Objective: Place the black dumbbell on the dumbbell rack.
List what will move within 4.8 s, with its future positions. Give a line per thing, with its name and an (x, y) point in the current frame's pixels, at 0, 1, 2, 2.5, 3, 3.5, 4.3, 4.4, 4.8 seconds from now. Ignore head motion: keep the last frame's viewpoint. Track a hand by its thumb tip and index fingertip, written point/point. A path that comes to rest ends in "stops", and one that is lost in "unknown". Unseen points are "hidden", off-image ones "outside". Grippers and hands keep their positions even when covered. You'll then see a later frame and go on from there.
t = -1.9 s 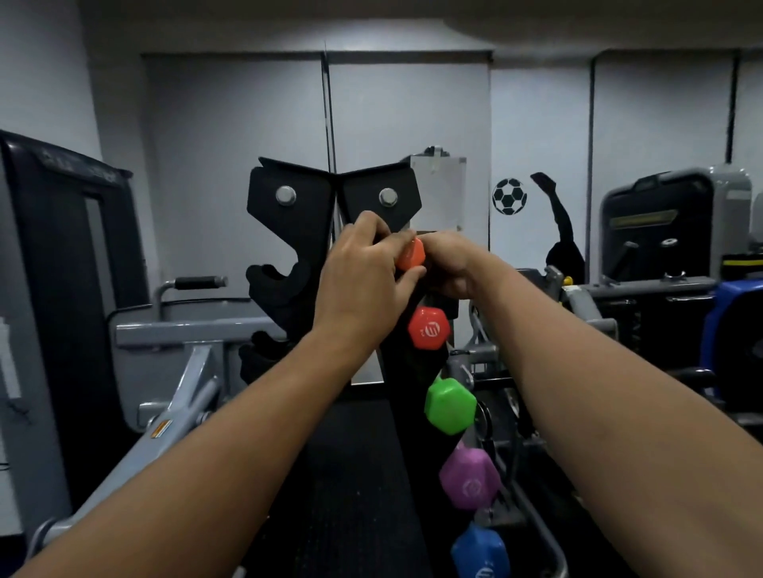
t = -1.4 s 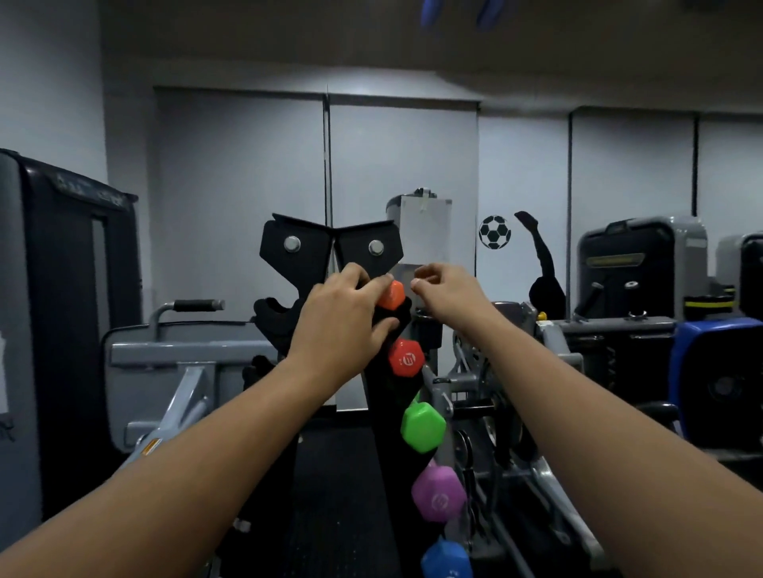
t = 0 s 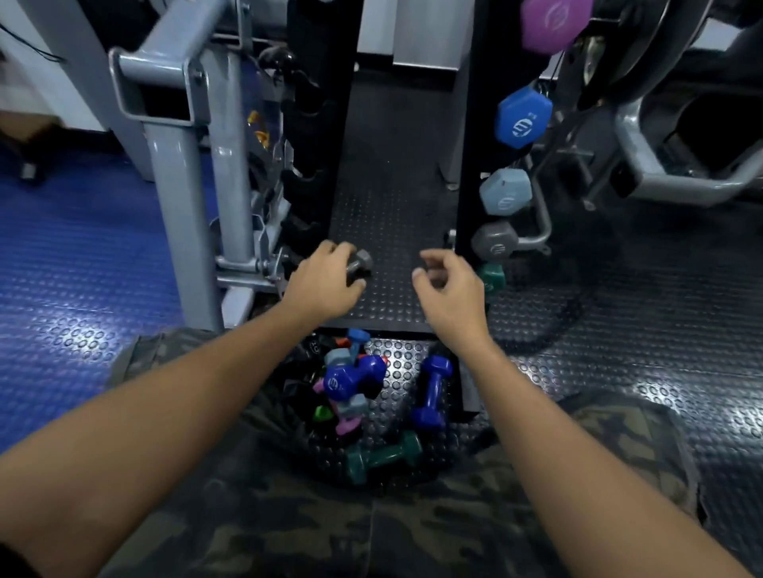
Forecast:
dark blue dumbbell: (355, 377) (365, 362) (401, 364) (483, 345) (506, 293) (485, 282) (476, 310) stops
left hand: (366, 283)/(353, 252) (365, 371)/(345, 355) (390, 384)/(375, 358) (480, 370)/(455, 345) (514, 318)/(492, 319) (498, 298)/(490, 299) (471, 302)/(456, 320) (464, 312)/(445, 325) (402, 352)/(382, 357)
right hand: (419, 269)/(421, 256) (379, 354)/(386, 351) (418, 352)/(431, 349) (497, 332)/(511, 328) (514, 272)/(529, 259) (497, 274)/(488, 249) (503, 292)/(501, 275) (508, 310)/(507, 295) (472, 360)/(472, 360)

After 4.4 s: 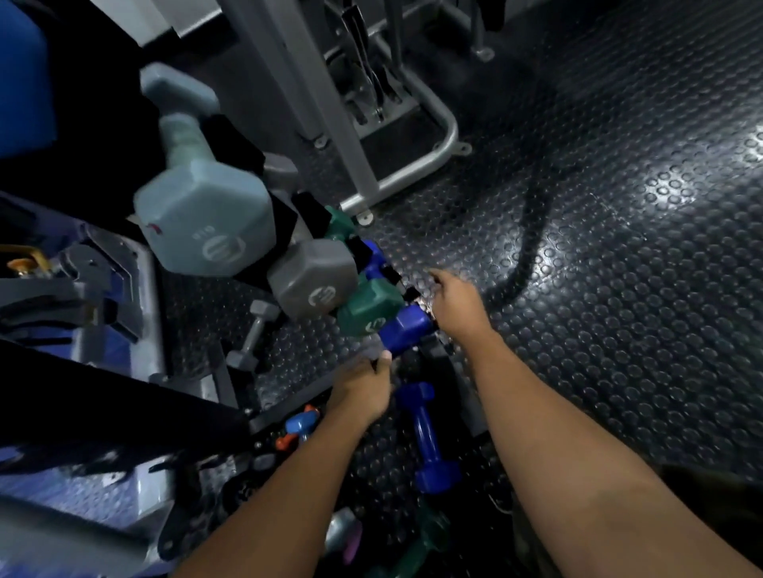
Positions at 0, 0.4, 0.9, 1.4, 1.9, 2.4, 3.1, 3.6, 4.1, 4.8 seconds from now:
black dumbbell: (237, 502) (237, 502) (237, 502) (236, 511) (263, 492) (274, 493) (365, 449) (433, 386) (456, 324) (425, 320)
left hand: (384, 347)/(377, 366) (342, 446)/(328, 458) (253, 524)/(238, 537) (196, 551)/(184, 552) (220, 546)/(204, 539) (207, 562)/(199, 531) (292, 524)/(289, 481) (404, 441)/(396, 402) (450, 356)/(437, 349) (418, 350)/(423, 344)
right hand: (444, 293)/(432, 270) (438, 389)/(439, 385) (323, 477)/(330, 465) (223, 534)/(219, 483) (242, 538)/(215, 490) (241, 554)/(218, 503) (338, 534)/(354, 459) (476, 414)/(480, 363) (472, 296)/(459, 268) (404, 265)/(389, 256)

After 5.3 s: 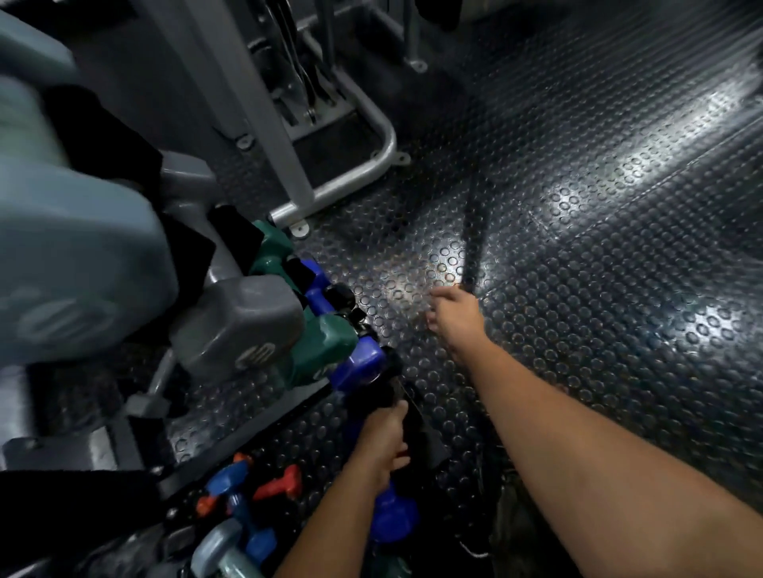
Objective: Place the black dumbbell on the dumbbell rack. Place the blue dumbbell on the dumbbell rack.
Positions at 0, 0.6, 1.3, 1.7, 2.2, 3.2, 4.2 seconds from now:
left hand: (405, 405)/(404, 413) (328, 488)/(301, 466) outside outside outside outside outside
right hand: (437, 306)/(424, 295) (394, 429)/(382, 401) outside outside (153, 573)/(159, 544) outside outside

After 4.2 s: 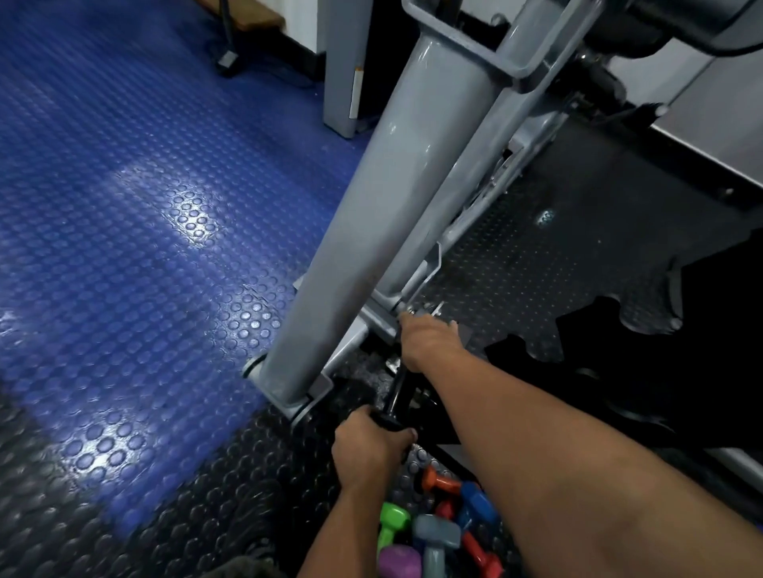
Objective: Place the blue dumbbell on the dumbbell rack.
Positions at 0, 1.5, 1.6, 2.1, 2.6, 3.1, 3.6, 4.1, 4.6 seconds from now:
black dumbbell: (399, 387) (411, 441) stops
left hand: (418, 428)/(384, 415) (420, 544)/(418, 512) (436, 545)/(437, 513) outside outside outside outside outside (494, 530)/(476, 477)
right hand: (420, 351)/(407, 312) outside outside outside outside outside outside outside outside

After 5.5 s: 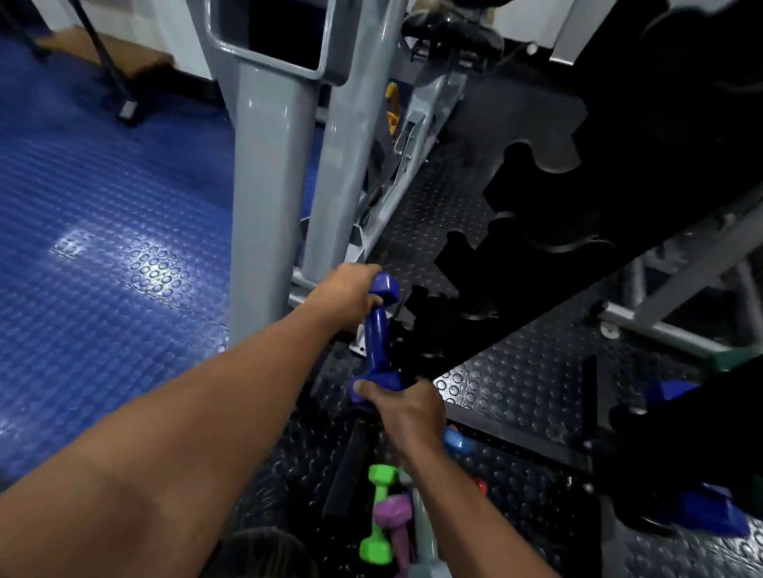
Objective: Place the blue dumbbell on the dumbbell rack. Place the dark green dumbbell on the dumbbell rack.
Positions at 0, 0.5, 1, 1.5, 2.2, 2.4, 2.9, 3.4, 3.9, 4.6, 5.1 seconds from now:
dark blue dumbbell: (377, 338) (393, 344) (395, 359) (385, 376) stops
dark green dumbbell: outside outside outside outside outside outside outside outside outside (390, 386) (406, 308)
left hand: (379, 303)/(374, 287) (389, 282)/(406, 278) (401, 300)/(405, 305) (353, 337)/(373, 310) outside outside outside outside outside/(493, 550) (347, 355)/(347, 319) (405, 270)/(417, 229)
right hand: (356, 378)/(381, 389) (384, 383)/(387, 391) (391, 407)/(392, 405) (426, 553)/(431, 534) outside outside outside outside outside (399, 508)/(441, 415) (388, 387)/(417, 348)

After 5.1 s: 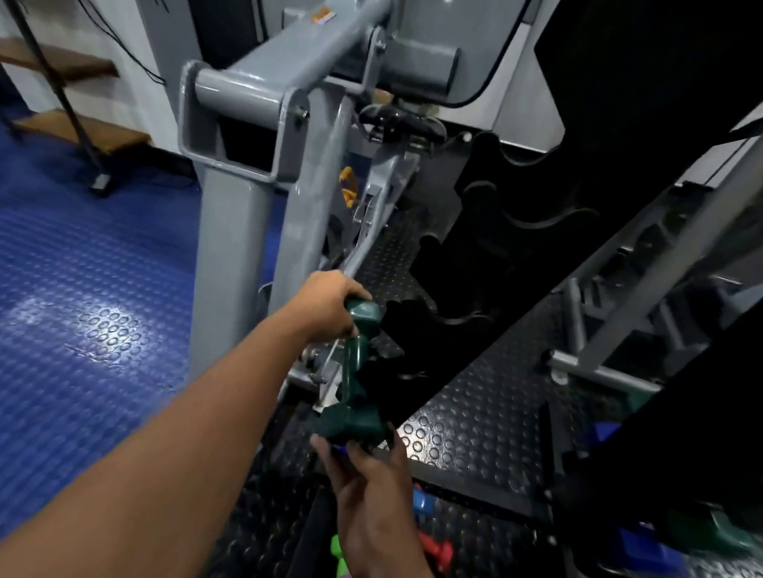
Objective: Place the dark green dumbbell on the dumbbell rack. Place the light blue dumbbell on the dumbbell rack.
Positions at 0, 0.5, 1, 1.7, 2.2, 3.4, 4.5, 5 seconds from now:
dark green dumbbell: (355, 369) (367, 364) (376, 388) (374, 408) stops
light blue dumbbell: outside outside outside outside outside outside (350, 474) (377, 321)
left hand: (352, 334)/(363, 297) (366, 314)/(377, 298) (370, 322)/(376, 342) (327, 421)/(323, 402) outside/(386, 563) (387, 556)/(377, 535) (333, 402)/(310, 385) (382, 270)/(379, 247)
right hand: (336, 448)/(364, 408) (349, 447)/(359, 432) (370, 446)/(386, 435) outside/(453, 558) outside outside outside/(376, 519) (382, 402)/(398, 350)

